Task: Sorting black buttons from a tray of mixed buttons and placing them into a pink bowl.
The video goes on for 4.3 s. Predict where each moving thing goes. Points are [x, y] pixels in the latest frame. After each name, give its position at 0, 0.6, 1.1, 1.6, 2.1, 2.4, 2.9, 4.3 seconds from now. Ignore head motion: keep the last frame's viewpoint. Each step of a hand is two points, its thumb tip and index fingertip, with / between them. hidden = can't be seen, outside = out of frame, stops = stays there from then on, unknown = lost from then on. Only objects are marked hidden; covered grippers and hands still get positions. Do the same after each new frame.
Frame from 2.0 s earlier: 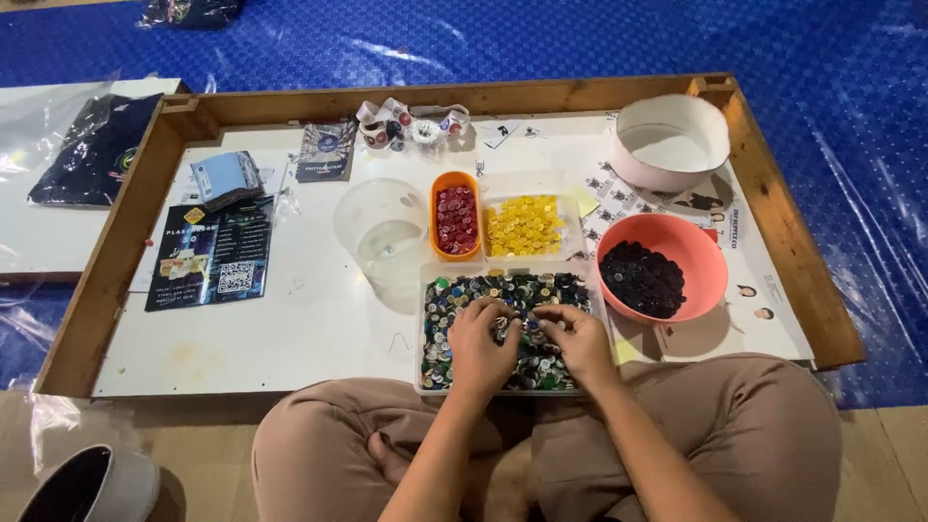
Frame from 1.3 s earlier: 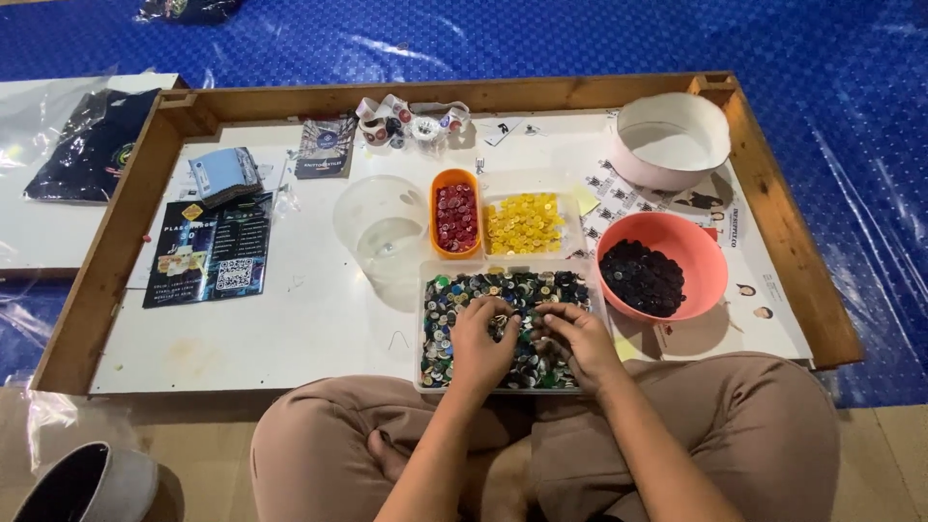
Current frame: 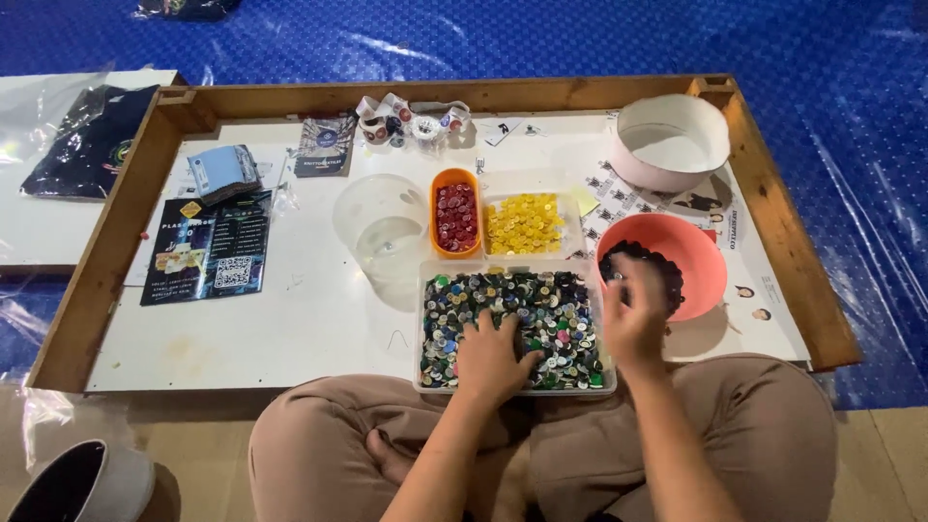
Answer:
left hand: [541, 353]/[511, 317] [507, 325]/[497, 293] [475, 297]/[472, 284] [492, 360]/[499, 369] [499, 354]/[510, 346] [499, 341]/[487, 309] [491, 327]/[496, 312] [511, 317]/[513, 309]
right hand: [615, 279]/[616, 263] [531, 324]/[556, 279] [544, 334]/[526, 287] [537, 368]/[520, 370] [553, 322]/[540, 303] [521, 375]/[511, 326] [544, 328]/[540, 307] [525, 327]/[521, 323]

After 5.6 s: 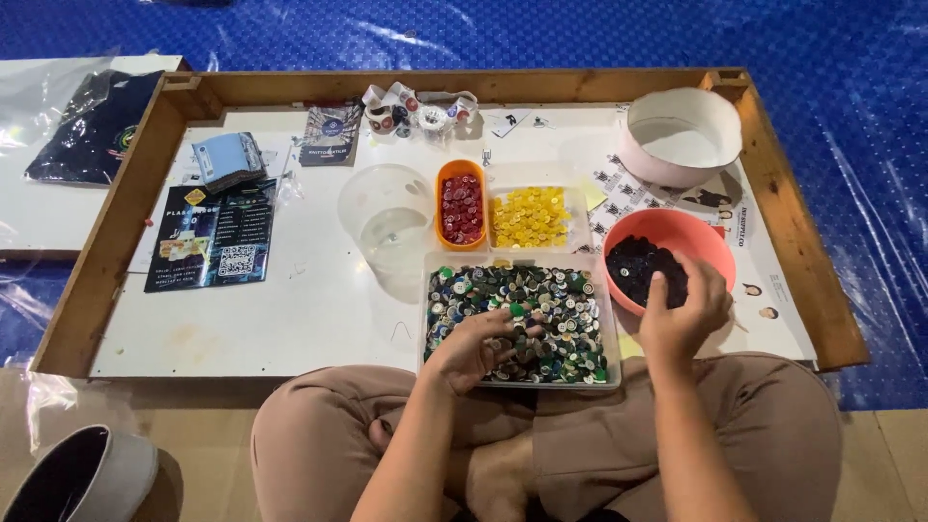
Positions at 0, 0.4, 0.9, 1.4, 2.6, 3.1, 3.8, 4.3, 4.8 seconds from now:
left hand: [514, 322]/[526, 309] [517, 329]/[520, 302] [503, 347]/[526, 304] [472, 289]/[517, 298] [501, 338]/[514, 291] [511, 341]/[511, 294] [524, 337]/[529, 293] [522, 334]/[516, 296] [520, 321]/[518, 300]
right hand: [660, 275]/[674, 259] [531, 325]/[529, 323] [658, 275]/[671, 262] [527, 339]/[510, 332] [631, 290]/[629, 276] [526, 330]/[517, 327] [575, 294]/[577, 298] [532, 330]/[530, 328] [529, 329]/[524, 326]

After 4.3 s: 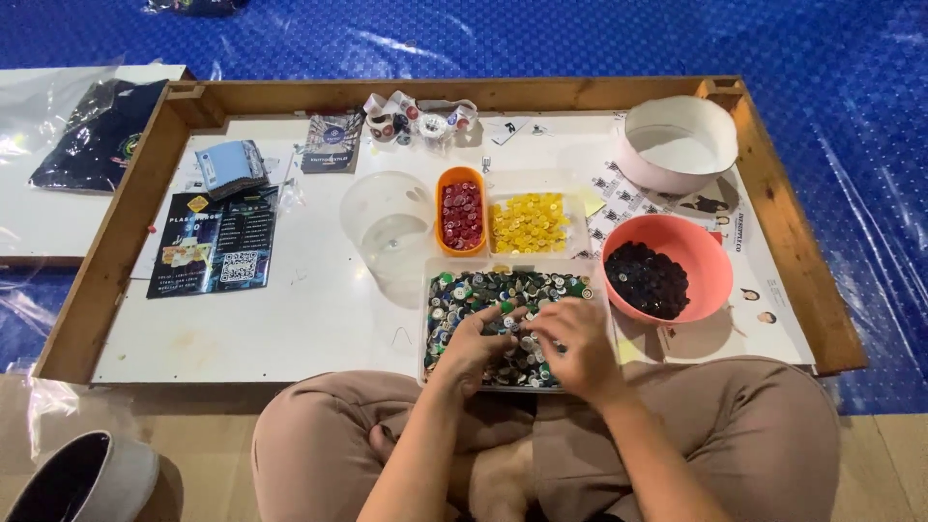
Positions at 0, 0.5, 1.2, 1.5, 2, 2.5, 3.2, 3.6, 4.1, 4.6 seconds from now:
handful of mixed buttons: [505, 334] [503, 340] [500, 341] [500, 339] [505, 351] [505, 347] [508, 351] [505, 347] [507, 345] [506, 359]
left hand: [522, 337]/[517, 300] [521, 324]/[519, 303] [505, 314]/[515, 299] [471, 289]/[523, 299] [505, 313]/[522, 321] [511, 329]/[520, 300] [493, 304]/[514, 317] [498, 318]/[523, 300] [503, 339]/[515, 294] [491, 302]/[521, 318]
right hand: [532, 333]/[530, 331] [530, 332]/[524, 329] [628, 294]/[628, 280] [574, 308]/[565, 299] [522, 335]/[519, 331] [618, 293]/[614, 283] [523, 331]/[526, 332] [584, 295]/[580, 297] [617, 291]/[609, 291] [502, 349]/[498, 337]

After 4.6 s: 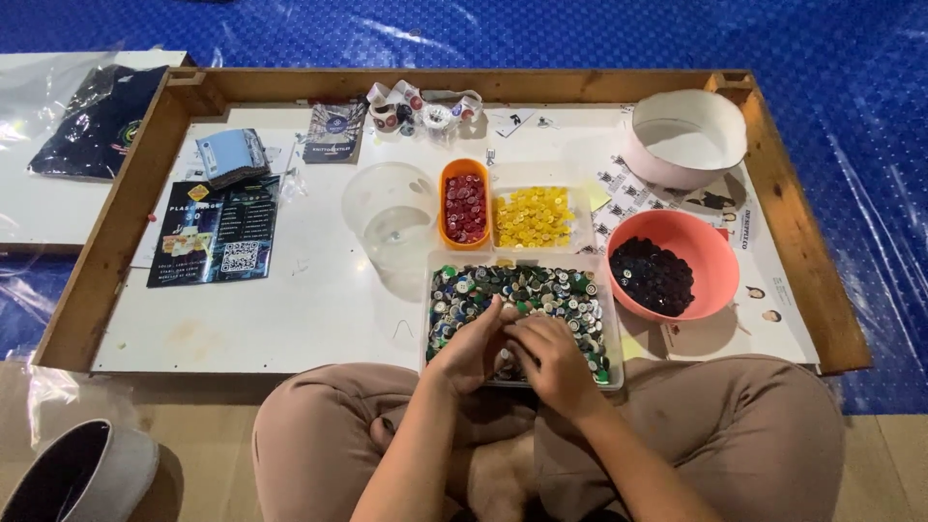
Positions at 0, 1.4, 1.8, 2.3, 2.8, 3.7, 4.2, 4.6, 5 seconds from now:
left hand: [494, 295]/[524, 311] [488, 295]/[498, 278] [476, 320]/[469, 307] [514, 370]/[464, 332] [529, 358]/[497, 311] [482, 297]/[479, 276] [507, 327]/[500, 317] [509, 326]/[511, 317] [522, 326]/[523, 319]
right hand: [504, 342]/[500, 330] [648, 280]/[650, 278] [570, 304]/[562, 292] [542, 337]/[559, 328] [523, 358]/[530, 314] [582, 300]/[573, 280] [553, 318]/[545, 314] [541, 320]/[532, 314] [547, 314]/[549, 313]

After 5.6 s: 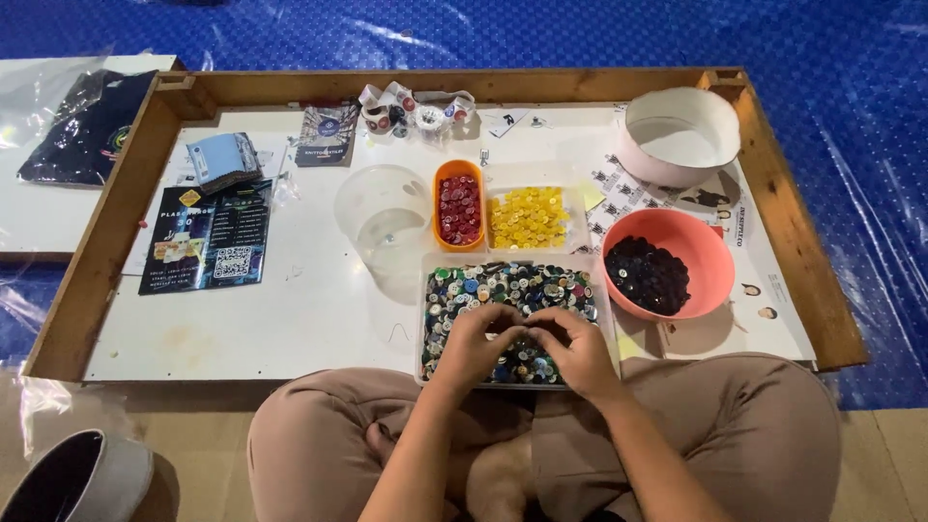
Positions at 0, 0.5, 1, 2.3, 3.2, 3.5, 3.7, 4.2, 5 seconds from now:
black button: [525, 326] [636, 277] hidden hidden hidden hidden hidden hidden hidden
left hand: [526, 327]/[522, 319] [499, 355]/[496, 350] [523, 338]/[524, 334] [525, 333]/[530, 323] [495, 338]/[491, 330] [512, 336]/[510, 330] [524, 344]/[518, 340] [492, 317]/[485, 309] [494, 319]/[491, 314]
right hand: [528, 329]/[523, 319] [633, 290]/[635, 268] [531, 331]/[523, 325] [532, 332]/[533, 325] [543, 320]/[531, 318] [528, 325]/[523, 313] [529, 330]/[523, 320] [591, 294]/[586, 291] [541, 336]/[539, 334]

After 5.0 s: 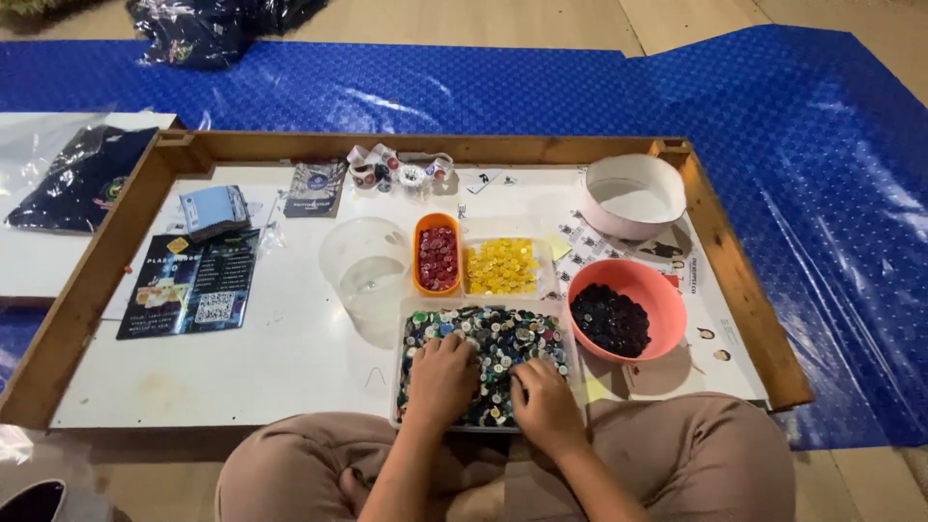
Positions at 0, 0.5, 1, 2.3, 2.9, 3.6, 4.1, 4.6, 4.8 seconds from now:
small handful of mixed buttons: hidden hidden hidden [485, 361] [501, 376] [507, 387] [504, 375] [499, 382] [501, 383]
left hand: [470, 364]/[467, 358] [494, 372]/[484, 369] [487, 352]/[488, 345] [482, 356]/[498, 331] [496, 373]/[509, 356] [502, 392]/[521, 360] [499, 370]/[511, 354] [493, 383]/[508, 358] [496, 382]/[510, 356]
right hand: [515, 380]/[514, 378] [515, 374]/[507, 367] [529, 361]/[517, 359] [528, 368]/[520, 365] [514, 370]/[506, 362] [514, 373]/[511, 370] [524, 365]/[520, 365] [506, 383]/[501, 378] [506, 380]/[502, 375]

